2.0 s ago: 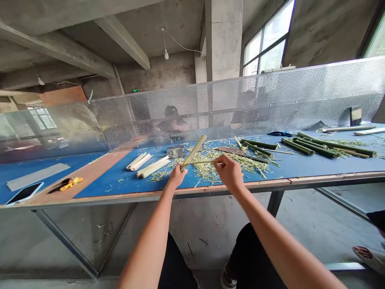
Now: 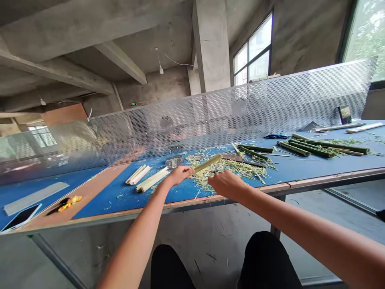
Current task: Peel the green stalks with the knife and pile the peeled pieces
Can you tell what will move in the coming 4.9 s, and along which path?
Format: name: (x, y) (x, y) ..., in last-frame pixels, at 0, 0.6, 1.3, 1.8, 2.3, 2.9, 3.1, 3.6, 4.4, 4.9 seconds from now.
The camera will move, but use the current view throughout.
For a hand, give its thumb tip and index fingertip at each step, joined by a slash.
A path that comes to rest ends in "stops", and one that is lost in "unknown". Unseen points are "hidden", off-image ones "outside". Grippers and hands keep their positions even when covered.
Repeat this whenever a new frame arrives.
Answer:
pale green peeled stalk: (206, 164) (204, 168) (175, 166) (145, 160) (168, 161) (195, 165) (192, 154) (186, 144) (193, 144) (204, 145)
yellow utility knife: (230, 178) (230, 178) (230, 178) (230, 178) (230, 178) (226, 171) (223, 154) (199, 149) (206, 143) (209, 141)
long green strips of stalk peel: (206, 186) (201, 176) (192, 181) (219, 199) (282, 154) stops
left hand: (197, 170)/(193, 175) (193, 176)/(190, 182) (169, 153)/(176, 158) (139, 152)/(146, 155) (164, 150)/(166, 152) (197, 177)/(193, 175) (193, 167)/(192, 166) (191, 153)/(189, 154) (193, 153)/(195, 157) (201, 155)/(201, 159)
right hand: (216, 182)/(215, 185) (209, 175)/(212, 176) (208, 189)/(203, 190) (236, 210)/(236, 211) (234, 175)/(236, 170) (226, 174)/(230, 174) (223, 161)/(224, 157) (199, 151)/(199, 153) (202, 146)/(203, 151) (203, 147)/(206, 149)

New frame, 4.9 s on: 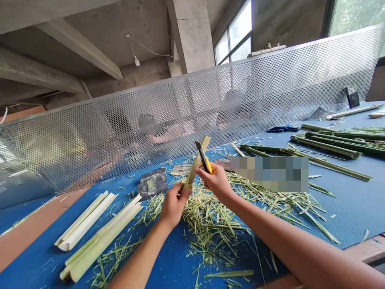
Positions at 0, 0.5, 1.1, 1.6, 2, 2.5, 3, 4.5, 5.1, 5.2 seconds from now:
pale green peeled stalk: (196, 165) (197, 167) (170, 160) (170, 161) (174, 162) (174, 163) (167, 168) (182, 170) stops
yellow utility knife: (206, 161) (207, 160) (184, 185) (187, 185) (190, 185) (188, 188) (188, 179) (190, 189) stops
left hand: (193, 189)/(193, 192) (194, 191)/(195, 195) (176, 184)/(176, 185) (174, 183)/(175, 188) (176, 184)/(174, 189) (181, 184)/(174, 191) (177, 184)/(171, 187) (185, 191)/(178, 194) stops
right hand: (195, 169)/(200, 173) (196, 170)/(203, 174) (187, 185)/(194, 192) (187, 186)/(191, 187) (188, 185)/(192, 188) (186, 190)/(190, 190) (188, 181)/(188, 190) (189, 192)/(192, 188) stops

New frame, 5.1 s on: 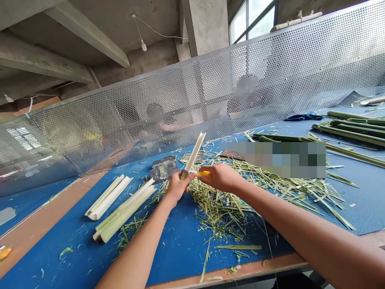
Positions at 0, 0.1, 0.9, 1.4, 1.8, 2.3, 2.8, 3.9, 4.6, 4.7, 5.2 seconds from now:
pale green peeled stalk: (193, 156) (193, 156) (194, 158) (195, 157) (197, 163) (191, 157) (188, 152) hidden (203, 161) (196, 158) (205, 160)
yellow utility knife: (202, 173) (201, 173) (203, 165) (209, 155) (221, 150) (225, 148) (203, 169) (206, 163) (242, 145) (240, 143) (218, 149)
right hand: (199, 177)/(201, 174) (199, 176)/(201, 172) (202, 169)/(204, 163) (207, 158)/(210, 155) (216, 149)/(219, 150) (223, 145)/(226, 149) (200, 172)/(202, 168) (205, 167)/(207, 162) (236, 144)/(240, 147) (236, 142)/(238, 146) (211, 151)/(218, 159)

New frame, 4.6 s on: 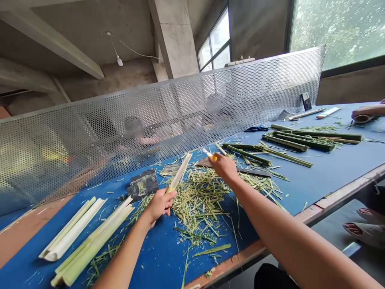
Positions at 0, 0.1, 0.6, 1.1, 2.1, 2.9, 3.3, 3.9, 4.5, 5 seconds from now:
pale green peeled stalk: (179, 175) (173, 173) (181, 173) (156, 171) (172, 171) (169, 184) (175, 188) (175, 182) (179, 188) (166, 190)
yellow utility knife: (212, 157) (210, 156) (192, 162) (198, 162) (189, 168) (184, 178) (189, 170) (186, 178) (195, 167) (179, 187)
left hand: (178, 190)/(172, 195) (176, 189)/(170, 194) (177, 191)/(174, 195) (161, 185)/(156, 189) (174, 184)/(167, 192) (171, 198)/(162, 212) (177, 201)/(168, 214) (178, 195)/(172, 207) (178, 203)/(172, 216) (171, 205)/(164, 219)
right hand: (207, 157)/(211, 159) (206, 155)/(209, 158) (185, 165)/(193, 172) (195, 166)/(198, 167) (186, 171)/(194, 171) (179, 179)/(187, 182) (188, 168)/(195, 171) (181, 181)/(190, 182) (190, 167)/(198, 172) (176, 185)/(185, 185)

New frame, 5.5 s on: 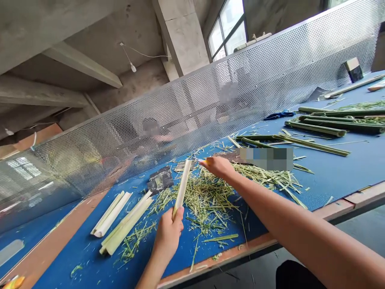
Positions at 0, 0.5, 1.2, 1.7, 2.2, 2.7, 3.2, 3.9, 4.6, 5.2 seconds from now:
pale green peeled stalk: (182, 189) (181, 188) (172, 190) (172, 177) (181, 172) (187, 168) (183, 166) (188, 170) (187, 169) (184, 169)
yellow utility knife: (203, 162) (199, 163) (193, 173) (206, 160) (196, 169) (210, 159) (213, 152) (223, 151) (209, 157) (206, 158)
left hand: (185, 204)/(179, 218) (184, 206)/(180, 219) (176, 204)/(173, 218) (175, 193)/(174, 203) unknown
right hand: (199, 162)/(208, 167) (197, 163)/(207, 167) (191, 173)/(199, 175) (203, 158)/(211, 167) (193, 173)/(198, 172) (202, 162)/(208, 161) (212, 152)/(216, 157) (214, 151)/(220, 156) (201, 160)/(207, 160) (203, 158)/(209, 159)

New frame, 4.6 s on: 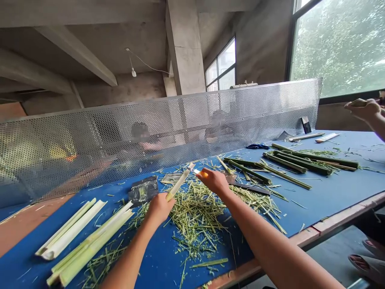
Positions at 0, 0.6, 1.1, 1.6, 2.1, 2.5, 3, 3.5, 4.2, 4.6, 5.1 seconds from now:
pale green peeled stalk: (179, 182) (177, 182) (177, 182) (175, 177) (174, 178) (174, 177) (179, 181) (172, 183) (172, 187) (172, 187) (170, 196)
yellow utility knife: (202, 173) (199, 174) (199, 173) (205, 173) (188, 189) (189, 185) (211, 171) (188, 186) (193, 181) (183, 192) (191, 184)
left hand: (171, 199)/(169, 205) (170, 201)/(166, 207) (173, 201)/(170, 206) (177, 195)/(172, 201) (176, 196)/(172, 200) (174, 195)/(171, 198) (173, 199)/(171, 200) (171, 200)/(167, 205) (170, 206)/(165, 214) (169, 205)/(166, 212) (161, 216)/(160, 222)
right hand: (195, 175)/(200, 176) (197, 173)/(201, 175) (198, 173)/(203, 175) (201, 171)/(204, 179) (184, 192)/(189, 190) (185, 189)/(190, 184) (204, 170)/(209, 173) (184, 189)/(189, 186) (189, 180)/(193, 184) (179, 195)/(185, 194) (188, 183)/(191, 184)

